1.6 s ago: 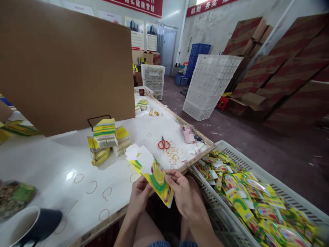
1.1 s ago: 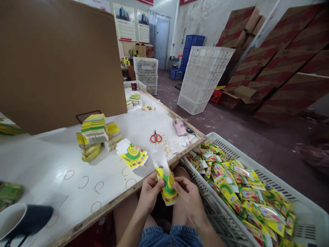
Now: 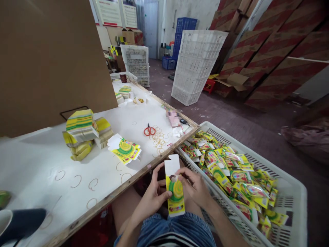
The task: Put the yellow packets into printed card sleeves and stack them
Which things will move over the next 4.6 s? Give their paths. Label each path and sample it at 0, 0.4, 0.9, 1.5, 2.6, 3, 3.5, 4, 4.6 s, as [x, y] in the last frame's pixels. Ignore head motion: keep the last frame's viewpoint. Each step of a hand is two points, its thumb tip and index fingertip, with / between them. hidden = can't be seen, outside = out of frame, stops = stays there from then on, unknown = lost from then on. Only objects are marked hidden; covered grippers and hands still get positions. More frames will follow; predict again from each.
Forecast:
yellow-green printed card sleeve: [124, 149] [124, 149] [124, 149] [127, 149] [161, 174] [168, 176] [174, 189] [174, 185] [201, 167]
left hand: [174, 193]/[168, 170] [173, 186]/[171, 171] [176, 186]/[174, 171] [138, 163]/[137, 153] [161, 171]/[161, 166] [169, 177]/[160, 161] [174, 188]/[169, 172] [173, 183]/[173, 168] [160, 171]/[158, 158]
right hand: [178, 177]/[176, 176] [176, 177]/[173, 170] [177, 173]/[174, 171] [138, 148]/[140, 147] [168, 175]/[169, 177] [173, 177]/[174, 161] [178, 174]/[176, 178] [177, 178]/[174, 169] [194, 164]/[193, 161]

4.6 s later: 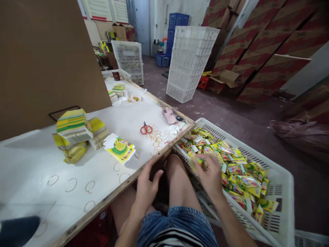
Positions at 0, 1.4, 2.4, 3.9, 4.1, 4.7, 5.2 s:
yellow-green printed card sleeve: [120, 148] [159, 169] [165, 166] [175, 182] [179, 178] hidden hidden
yellow-green printed card sleeve: hidden [123, 148] [123, 148] [123, 148] [123, 148] [125, 148] [140, 154]
left hand: [159, 169]/[156, 156] [157, 172]/[158, 157] [163, 170]/[153, 155] [174, 179]/[170, 164] [170, 175]/[169, 161] [136, 162]/[130, 151] [131, 162]/[127, 151]
right hand: [192, 160]/[191, 157] [162, 167]/[160, 163] [169, 169]/[170, 154] [175, 168]/[174, 164] [185, 163]/[182, 163] [137, 148]/[137, 148] [149, 154]/[150, 151]

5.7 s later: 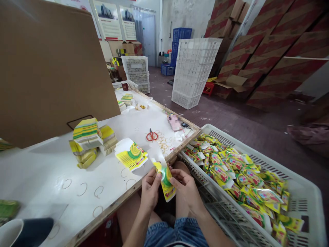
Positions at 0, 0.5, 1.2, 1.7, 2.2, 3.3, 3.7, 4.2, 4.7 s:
yellow-green printed card sleeve: [164, 178] [168, 175] [180, 195] [179, 187] [179, 191] hidden hidden hidden hidden
yellow-green printed card sleeve: [132, 154] [132, 154] [132, 154] [132, 154] [132, 154] [130, 155] [146, 162] [162, 177] [171, 181]
left hand: [162, 174]/[164, 164] [167, 173]/[167, 169] [179, 193]/[175, 181] [177, 186]/[177, 171] [179, 186]/[176, 171] [141, 168]/[135, 158] [142, 168]/[143, 160] [159, 171]/[162, 167] [171, 180]/[162, 164]
right hand: [169, 178]/[169, 173] [172, 179]/[173, 179] [183, 178]/[181, 184] [185, 178]/[180, 172] [180, 179]/[179, 172] [146, 152]/[145, 154] [160, 159]/[158, 157] [166, 174]/[166, 176] [175, 176]/[174, 162]

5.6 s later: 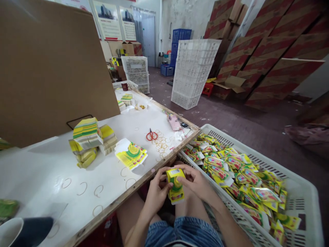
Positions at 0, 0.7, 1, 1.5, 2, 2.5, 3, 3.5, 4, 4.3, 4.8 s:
yellow-green printed card sleeve: [131, 154] [131, 154] [131, 154] [127, 155] [143, 170] [159, 174] [168, 175] [173, 184] [173, 184] [175, 186] hidden
left hand: [174, 184]/[172, 171] [180, 185]/[175, 171] [161, 173]/[156, 160] [140, 168]/[138, 160] [147, 175]/[152, 168] [158, 171]/[158, 166] [167, 180]/[163, 164] [172, 188]/[166, 166] [173, 183]/[170, 169] [173, 184]/[167, 168] [141, 165]/[136, 155]
right hand: [178, 175]/[175, 169] [178, 174]/[176, 170] [199, 163]/[199, 160] [140, 152]/[142, 153] [159, 169]/[159, 163] [165, 176]/[166, 178] [172, 176]/[173, 162] [179, 170]/[175, 164] [176, 177]/[174, 169] [175, 172]/[173, 168] [190, 155]/[191, 153]

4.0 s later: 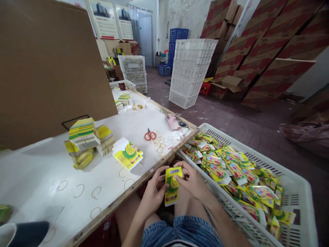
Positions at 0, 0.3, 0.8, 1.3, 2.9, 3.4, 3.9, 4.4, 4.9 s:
yellow-green printed card sleeve: [128, 154] [128, 154] [128, 154] [129, 153] [164, 174] [171, 192] [171, 187] [169, 184] [173, 187]
left hand: [172, 183]/[169, 169] [172, 184]/[166, 168] [140, 165]/[134, 155] [137, 167]/[133, 158] [161, 175]/[154, 157] [168, 190]/[162, 180] [166, 183]/[162, 170] [167, 180]/[166, 167] [168, 180]/[166, 166]
right hand: [174, 177]/[173, 168] [174, 172]/[172, 168] [188, 155]/[190, 152] [138, 152]/[139, 154] [166, 174]/[167, 156] [172, 173]/[174, 179] [172, 169]/[171, 168] [171, 175]/[168, 167] [173, 168]/[171, 167]

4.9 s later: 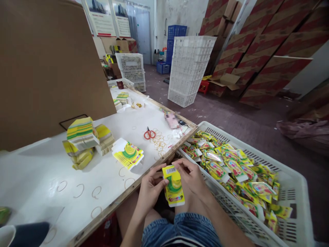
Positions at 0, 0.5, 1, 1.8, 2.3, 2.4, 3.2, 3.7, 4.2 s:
yellow-green printed card sleeve: [128, 154] [128, 154] [127, 153] [155, 174] [162, 175] [164, 180] [166, 182] [166, 184] hidden
left hand: [169, 179]/[166, 165] [144, 166]/[137, 155] [138, 167]/[130, 157] [151, 171]/[150, 161] [160, 175]/[154, 158] [162, 180]/[157, 164] [164, 180]/[161, 168] [165, 181]/[162, 168] [146, 167]/[137, 155]
right hand: [174, 167]/[171, 166] [191, 153]/[190, 149] [139, 151]/[139, 150] [160, 175]/[161, 175] [165, 176]/[167, 156] [167, 176]/[166, 161] [174, 166]/[168, 166] [166, 179]/[166, 167] [188, 154]/[189, 151]

